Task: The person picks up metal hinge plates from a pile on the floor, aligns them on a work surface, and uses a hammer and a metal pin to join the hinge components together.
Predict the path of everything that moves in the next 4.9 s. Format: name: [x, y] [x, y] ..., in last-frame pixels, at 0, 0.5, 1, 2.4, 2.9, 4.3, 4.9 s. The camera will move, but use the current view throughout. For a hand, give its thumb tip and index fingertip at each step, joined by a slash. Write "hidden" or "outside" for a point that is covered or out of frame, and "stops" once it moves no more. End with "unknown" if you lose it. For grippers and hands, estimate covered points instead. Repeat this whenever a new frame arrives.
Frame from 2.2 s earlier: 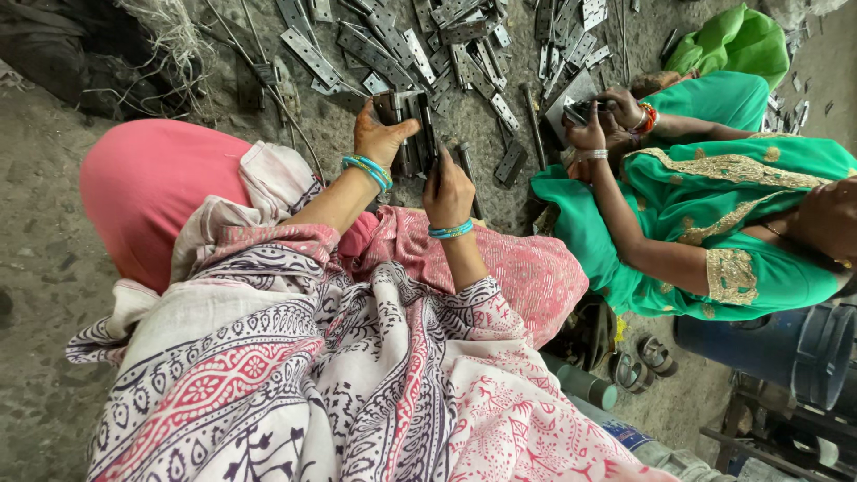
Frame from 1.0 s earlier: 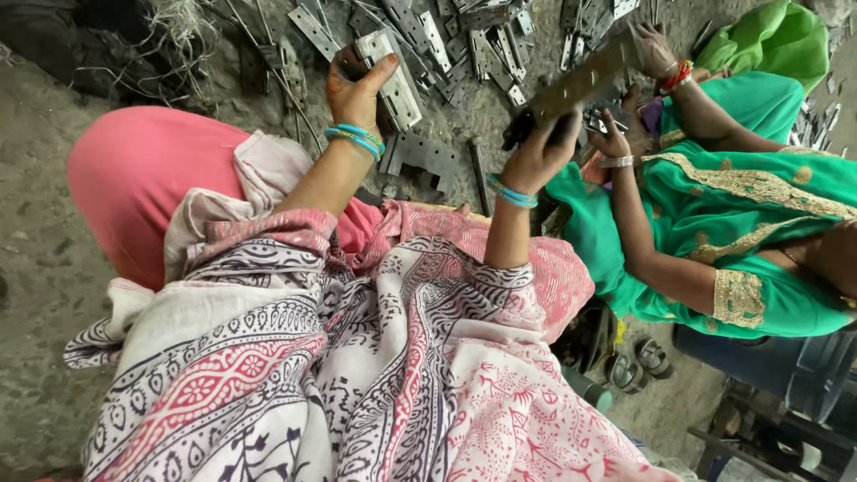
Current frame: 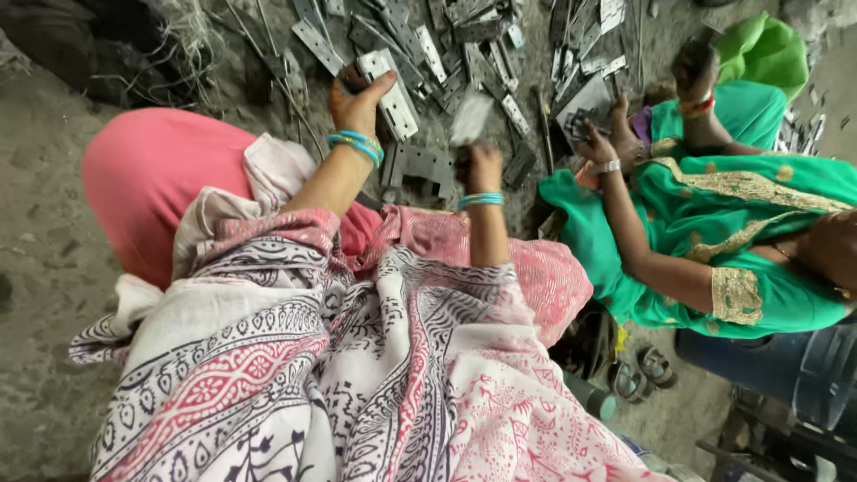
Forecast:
stack of metal hinges: [386, 95] [391, 87] [417, 121] [422, 137] [416, 140] [407, 147] [385, 132]
metal hinge: [470, 118] [424, 150] [447, 119] hidden hidden hidden hidden
thick metal rod hammer: [478, 165] [478, 165] [478, 165] [478, 165] [473, 150] [428, 154] [469, 160]
left hand: [390, 70]/[367, 58] [392, 72]/[371, 63] [424, 106]/[410, 91] [424, 139]/[414, 108] [415, 161]/[417, 129] [411, 167]/[412, 137] [397, 148]/[386, 124]
right hand: [469, 134]/[467, 142] [435, 150]/[434, 147] [456, 154]/[450, 160] [451, 179]/[456, 158] [468, 189]/[479, 175] [439, 186]/[441, 183] [466, 182]/[475, 177]

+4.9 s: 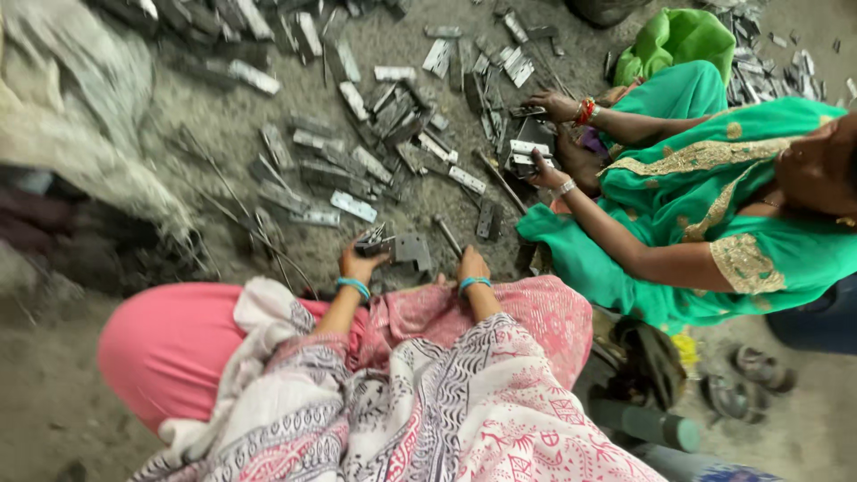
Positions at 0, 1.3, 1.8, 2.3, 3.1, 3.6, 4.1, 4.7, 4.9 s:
stack of metal hinges: [374, 245] outside hidden hidden hidden hidden hidden hidden hidden
thick metal rod hammer: [449, 238] [472, 260] stops
metal hinge: hidden hidden hidden hidden [368, 221] [380, 231] [389, 261] [383, 243] [383, 247]
left hand: [388, 253]/[372, 238] [461, 318]/[468, 307] [433, 324]/[438, 305] [357, 239]/[358, 221] [354, 236]/[352, 220] [362, 233]/[360, 219] [372, 253]/[368, 240] [381, 246]/[379, 234] [377, 248]/[376, 234]
right hand: [459, 256]/[466, 248] outside [727, 413]/[729, 395] [508, 265]/[503, 254] [386, 237]/[387, 224] [393, 261]/[383, 255] [393, 284]/[384, 288] [403, 268]/[402, 257] [390, 270]/[400, 261]

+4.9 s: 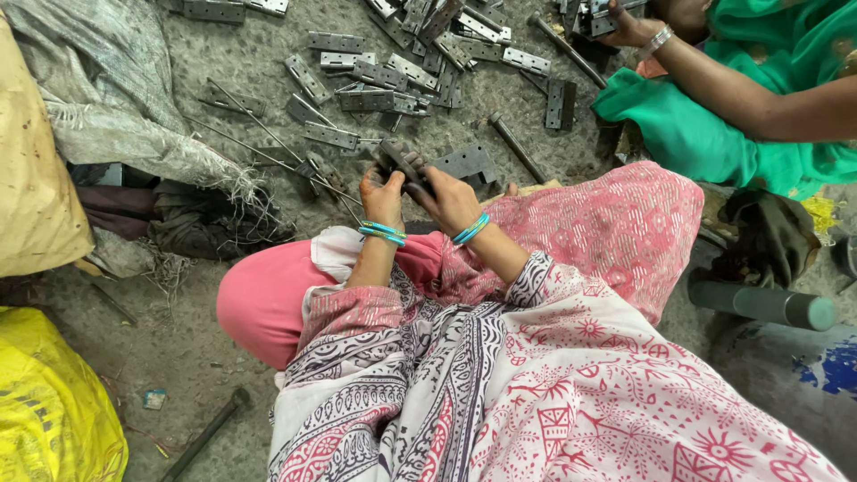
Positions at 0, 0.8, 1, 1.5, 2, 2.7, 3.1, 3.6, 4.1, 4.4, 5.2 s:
metal hinge: [404, 166] [321, 145] [310, 143] [324, 143] [342, 157] [366, 168] [340, 171] [336, 159] [340, 151] [350, 150] [365, 159]
metal hinge: hidden [390, 139] [375, 146] [383, 186] [429, 191] [376, 152] [348, 151] hidden hidden hidden hidden
metal hinge: hidden hidden hidden hidden hidden hidden hidden [357, 89] [407, 169] [451, 122] [383, 149]
left hand: [401, 168]/[396, 153] [312, 153]/[304, 148] [297, 153]/[290, 145] [314, 148]/[308, 140] [340, 160]/[327, 151] [344, 145]/[363, 137] [311, 165]/[326, 149] [306, 149]/[314, 156] [313, 149]/[317, 146] [327, 153]/[326, 148] [379, 149]/[365, 144]
right hand: [415, 189]/[423, 176] [401, 133]/[400, 139] [392, 158]/[384, 135] [388, 186]/[389, 193] [448, 201]/[458, 202] [392, 205]/[382, 174] [413, 138]/[398, 118] [372, 105]/[366, 90] [415, 161]/[410, 166] [457, 166]/[452, 148] [419, 178]/[410, 159]

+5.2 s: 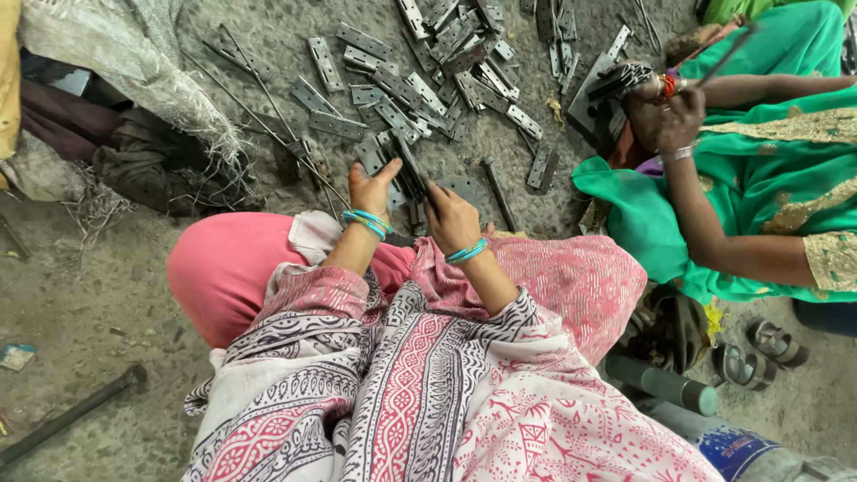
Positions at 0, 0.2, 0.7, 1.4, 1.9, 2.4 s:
metal hinge: [407, 163] [409, 163] [423, 154] hidden hidden hidden
metal hinge: hidden hidden hidden [413, 125] [398, 146] [433, 199]
left hand: [398, 160]/[383, 150] [399, 163]/[385, 152] [375, 156]/[351, 163] [360, 150]/[327, 156] [363, 156]/[331, 158] [377, 155]/[347, 151]
right hand: [430, 202]/[428, 182] [433, 200]/[433, 177] [456, 171]/[446, 164] [421, 152]/[429, 131] [404, 163]/[407, 175] [430, 219]/[430, 219]

